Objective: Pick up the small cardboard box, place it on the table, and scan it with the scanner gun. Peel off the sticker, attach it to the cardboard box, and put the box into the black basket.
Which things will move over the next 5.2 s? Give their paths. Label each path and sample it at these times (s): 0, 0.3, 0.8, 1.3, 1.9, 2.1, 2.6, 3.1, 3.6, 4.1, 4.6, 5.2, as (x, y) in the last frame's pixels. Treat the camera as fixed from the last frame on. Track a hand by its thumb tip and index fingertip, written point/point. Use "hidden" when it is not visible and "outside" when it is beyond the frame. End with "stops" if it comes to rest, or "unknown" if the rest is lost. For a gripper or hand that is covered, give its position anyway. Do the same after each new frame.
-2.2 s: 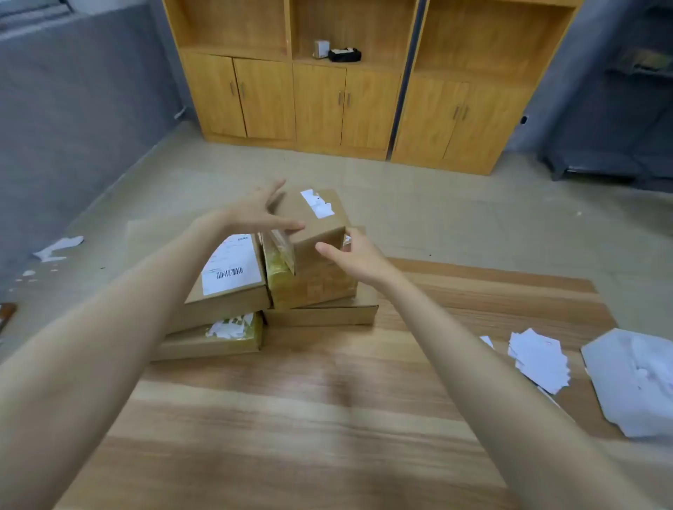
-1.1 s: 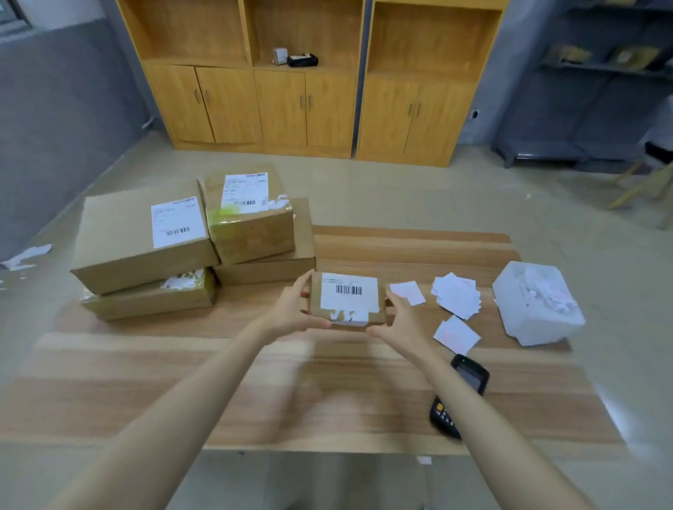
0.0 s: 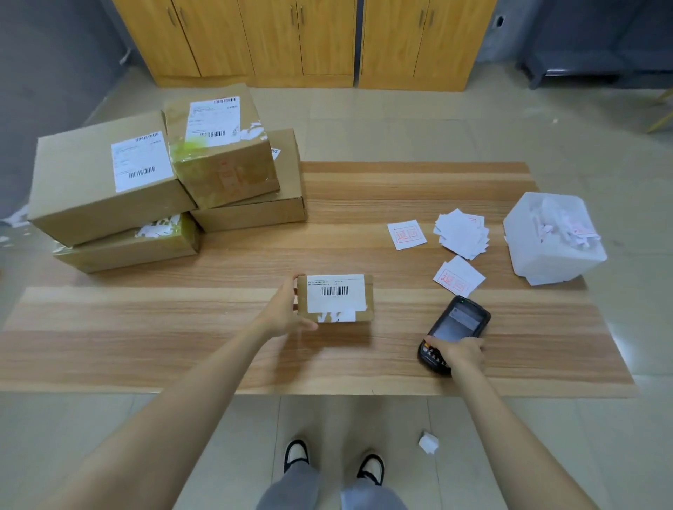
small cardboard box: (334, 299) (335, 298) (314, 272) (322, 274) (325, 274) (324, 268) (328, 262) (331, 268) (328, 269) (335, 275) stops
black handheld scanner: (455, 331) (445, 331) (363, 299) (340, 342) (409, 319) (421, 323) (423, 330) (423, 342) stops
white sticker with red stamp: (406, 234) (406, 234) (406, 234) (406, 234) (406, 234) (406, 234) (406, 234) (406, 234) (402, 240) (378, 199) (354, 242) (334, 231)
left hand: (317, 329)/(303, 274) (317, 329)/(304, 276) (319, 304)/(298, 255) (306, 315)/(292, 263) (308, 303)/(294, 253) (310, 295)/(293, 249) (312, 282)/(301, 247) (319, 280)/(303, 246) (318, 280)/(301, 249) (366, 181)/(379, 199) (348, 217)/(351, 228) (339, 196)/(336, 221)
right hand: (424, 338)/(471, 345) (415, 344)/(439, 341) (346, 324)/(340, 296) (329, 372)/(324, 339) (385, 340)/(400, 322) (395, 343)/(418, 321) (406, 344)/(424, 333) (395, 249)/(411, 229) (408, 241)/(409, 248) (392, 218)/(381, 207) (358, 212)/(357, 219) (336, 201)/(333, 212)

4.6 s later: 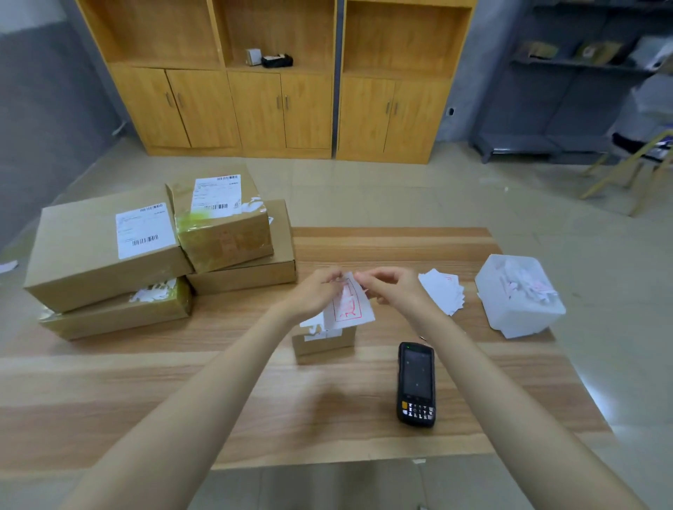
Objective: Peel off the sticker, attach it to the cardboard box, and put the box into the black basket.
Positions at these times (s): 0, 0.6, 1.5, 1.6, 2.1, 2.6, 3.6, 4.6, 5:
white sticker with red stamp: (349, 303) (332, 294) (307, 284) (308, 285) (317, 289) (327, 299) (350, 279) (345, 272) (342, 271)
left hand: (343, 280)/(347, 290) (335, 263)/(334, 285) (311, 253)/(314, 277) (312, 254)/(309, 278) (322, 259)/(317, 283) (330, 266)/(328, 290) (336, 276)/(350, 282) (334, 283)/(339, 279) (329, 282)/(335, 274)
right hand: (354, 277)/(352, 282) (334, 268)/(331, 278) (309, 258)/(305, 266) (309, 259)/(305, 268) (319, 266)/(311, 274) (327, 273)/(319, 282) (339, 271)/(340, 278) (337, 276)/(334, 276) (334, 275)/(331, 277)

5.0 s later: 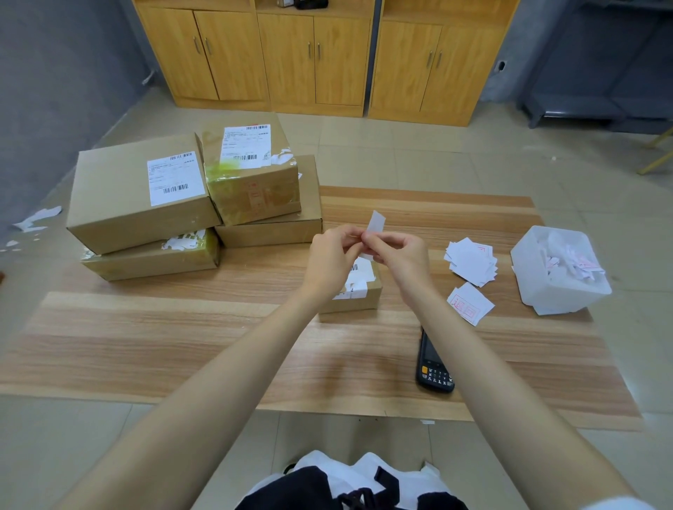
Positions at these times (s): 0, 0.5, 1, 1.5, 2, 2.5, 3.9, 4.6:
white sticker with red stamp: (373, 230) (377, 233) (375, 243) (353, 234) (491, 243) (534, 253) (381, 254) (365, 293)
translucent sticker backing paper: hidden hidden hidden (417, 239) (547, 290) hidden hidden hidden
left hand: (359, 241)/(366, 233) (366, 244)/(371, 236) (366, 246)/(370, 240) (328, 232)/(328, 224) (472, 239)/(485, 236) (520, 244)/(528, 244) (368, 267)/(363, 252) (350, 293)/(335, 289)
right hand: (365, 234)/(362, 236) (369, 236)/(363, 242) (370, 243)/(365, 251) (431, 244)/(436, 258) (561, 270)/(555, 272) (593, 264)/(585, 264) (397, 249)/(398, 252) (382, 291)/(384, 292)

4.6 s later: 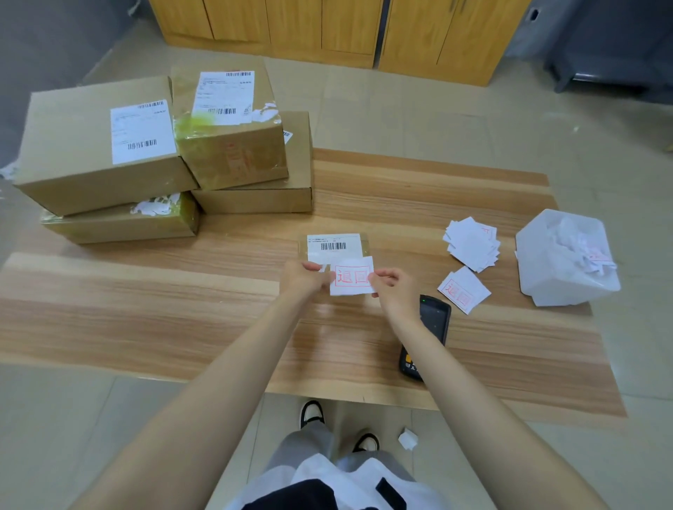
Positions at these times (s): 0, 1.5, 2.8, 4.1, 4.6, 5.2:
small cardboard box: (332, 252) (341, 259) (274, 270) outside outside outside
white sticker with red stamp: (351, 276) (344, 273) (292, 283) outside outside outside
left hand: (334, 275)/(319, 269) (333, 267)/(333, 247) (235, 306)/(221, 243) outside outside outside
right hand: (369, 275)/(371, 275) (357, 269)/(356, 245) (293, 301)/(296, 239) outside outside outside

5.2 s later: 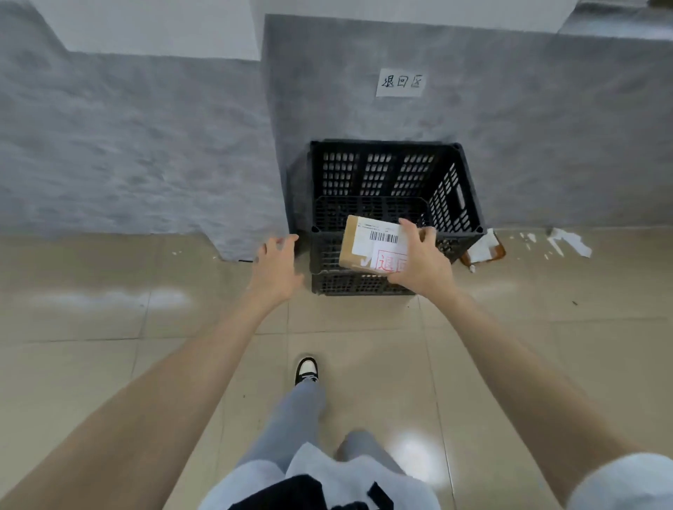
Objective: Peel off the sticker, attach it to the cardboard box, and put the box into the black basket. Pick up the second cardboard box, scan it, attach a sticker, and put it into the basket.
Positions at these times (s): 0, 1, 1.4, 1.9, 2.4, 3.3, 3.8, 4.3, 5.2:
small cardboard box: (374, 246) (346, 206) (339, 227) (334, 241) (337, 241) (352, 209) hidden hidden hidden
white sticker with red stamp: (390, 260) (356, 214) (348, 232) (342, 244) (343, 247) hidden hidden hidden hidden
left hand: (298, 272)/(291, 235) (316, 198)/(313, 179) (323, 200)/(323, 181) (325, 200)/(329, 184) (326, 203)/(330, 187) (351, 176)/(354, 149) (348, 199)/(364, 164) (430, 299)/(470, 254) unknown
right hand: (385, 276)/(402, 222) (358, 223)/(359, 192) (351, 239)/(350, 212) (350, 250)/(344, 228) (347, 244)/(343, 227) (373, 182)/(379, 154) (378, 215)/(396, 178) (474, 324)/(518, 281) unknown

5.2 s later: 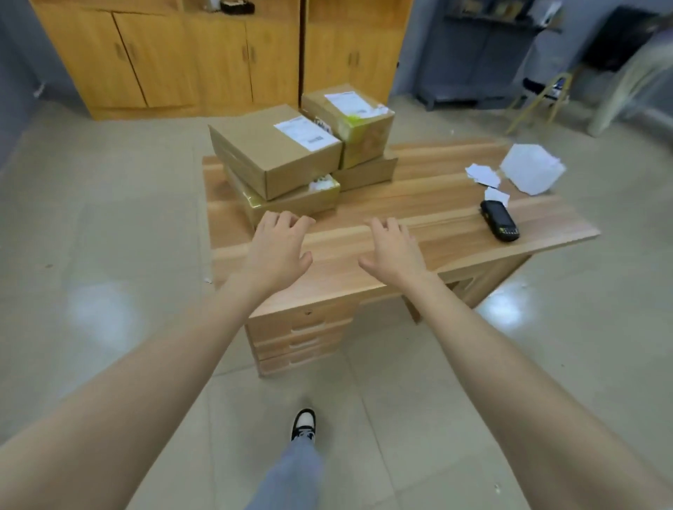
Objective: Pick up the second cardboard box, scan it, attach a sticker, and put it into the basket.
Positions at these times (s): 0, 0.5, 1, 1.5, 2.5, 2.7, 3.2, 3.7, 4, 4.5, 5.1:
black handheld scanner: (500, 220) (500, 220) (500, 220) (500, 220) (500, 220) (500, 220) (502, 213) (508, 172) (513, 172) (523, 205) (526, 199)
cardboard box with yellow-green tape patch: (348, 124) (348, 124) (353, 115) (359, 114) (429, 176) (429, 179) (426, 182) (433, 180) (436, 181) (444, 180) (438, 177)
left hand: (310, 248)/(310, 217) (346, 148)/(346, 127) (364, 117)/(343, 109) (374, 122)/(348, 109) (441, 200)/(419, 182) (438, 197)/(415, 181) (437, 197)/(416, 176) (447, 208)/(424, 173) (452, 216)/(432, 180) (451, 220)/(437, 180) (448, 212)/(429, 178)
right hand: (360, 254)/(367, 219) (380, 169)/(388, 142) (378, 122)/(386, 105) (381, 116)/(382, 100) (457, 192)/(456, 173) (466, 187)/(464, 175) (492, 231)/(505, 210) (499, 176)/(488, 182) (506, 181)/(495, 182) (515, 217)/(512, 216) (520, 214)/(511, 209)

